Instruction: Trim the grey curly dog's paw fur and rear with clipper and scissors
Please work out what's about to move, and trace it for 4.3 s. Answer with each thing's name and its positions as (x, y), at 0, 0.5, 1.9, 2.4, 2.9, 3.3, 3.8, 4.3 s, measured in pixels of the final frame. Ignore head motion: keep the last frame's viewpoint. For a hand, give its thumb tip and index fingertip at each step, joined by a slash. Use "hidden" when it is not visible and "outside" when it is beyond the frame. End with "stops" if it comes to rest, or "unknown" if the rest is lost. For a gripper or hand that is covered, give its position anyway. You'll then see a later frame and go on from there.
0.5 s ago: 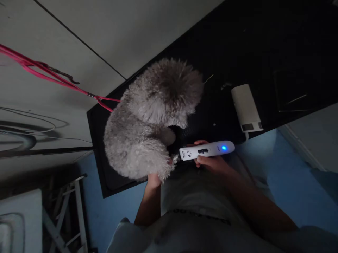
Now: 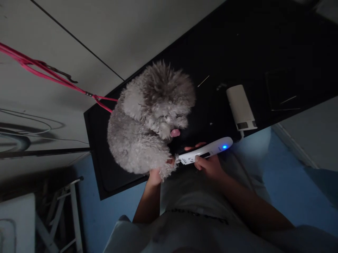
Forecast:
white electric hair clipper: (205, 152) (196, 140) (199, 153) (181, 175) (192, 163) (188, 162) (187, 156) (183, 157)
grey curly dog: (148, 119) (154, 126) hidden (146, 147) (140, 135) stops
left hand: (171, 161)/(169, 164) (164, 158)/(169, 165) unknown
right hand: (194, 155)/(198, 147) (188, 149)/(188, 142) (184, 159)/(189, 157) (181, 179)/(180, 171) (181, 171)/(183, 162) (177, 169)/(180, 161) (178, 158)/(183, 160) (174, 160)/(178, 161)

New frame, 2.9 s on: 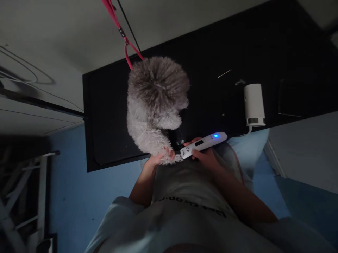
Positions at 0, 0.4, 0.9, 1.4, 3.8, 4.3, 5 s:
white electric hair clipper: (203, 144) (199, 143) (197, 139) (193, 139) (214, 148) (213, 151) (186, 132)
right hand: (190, 150)/(193, 143) (187, 148)/(190, 141) (189, 139)/(190, 143) (185, 140)/(186, 143) (197, 154)/(201, 144) (196, 156)/(199, 145) (185, 146)/(179, 137)

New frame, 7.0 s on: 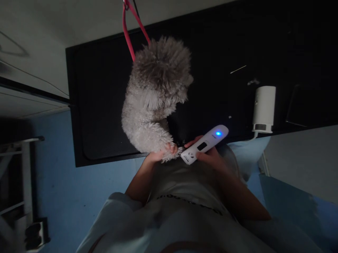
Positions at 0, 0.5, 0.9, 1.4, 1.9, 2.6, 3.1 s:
white electric hair clipper: (205, 144) (219, 153) (216, 157) (218, 163) (212, 153) (201, 132) (209, 137)
right hand: (194, 153)/(197, 141) (202, 156)/(209, 146) (198, 159)/(206, 149) (197, 162)/(207, 152) (199, 159)/(203, 149) (195, 133)/(194, 137) (196, 141)/(200, 137)

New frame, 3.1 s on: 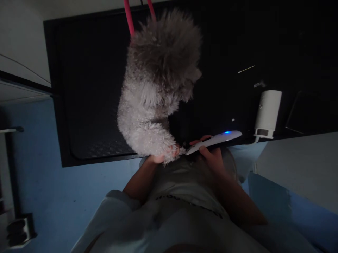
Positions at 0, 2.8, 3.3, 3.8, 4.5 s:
white electric hair clipper: (213, 141) (205, 130) (200, 132) (209, 150) (211, 138)
grey curly dog: (155, 87) (155, 103) stops
right hand: (199, 145)/(203, 141) (197, 129)/(196, 132) (193, 134)/(192, 132) (196, 156)/(198, 142) (197, 148)/(199, 135)

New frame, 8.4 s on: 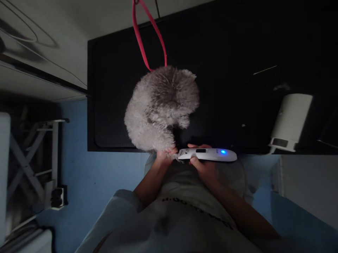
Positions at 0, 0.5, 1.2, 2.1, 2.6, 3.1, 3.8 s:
white electric hair clipper: (207, 155) (204, 150) (204, 153) (207, 156) (207, 155) (190, 155) (219, 151)
left hand: (164, 139)/(165, 144) (163, 136)/(164, 143) (166, 134)/(164, 142) (164, 131)/(162, 140) (164, 133)/(162, 140) unknown
right hand: (190, 156)/(200, 150) (194, 151)/(197, 147) (199, 151)/(199, 151) (201, 154)/(200, 153) (204, 153)/(202, 152) (182, 161)/(183, 157) (214, 155)/(207, 143)

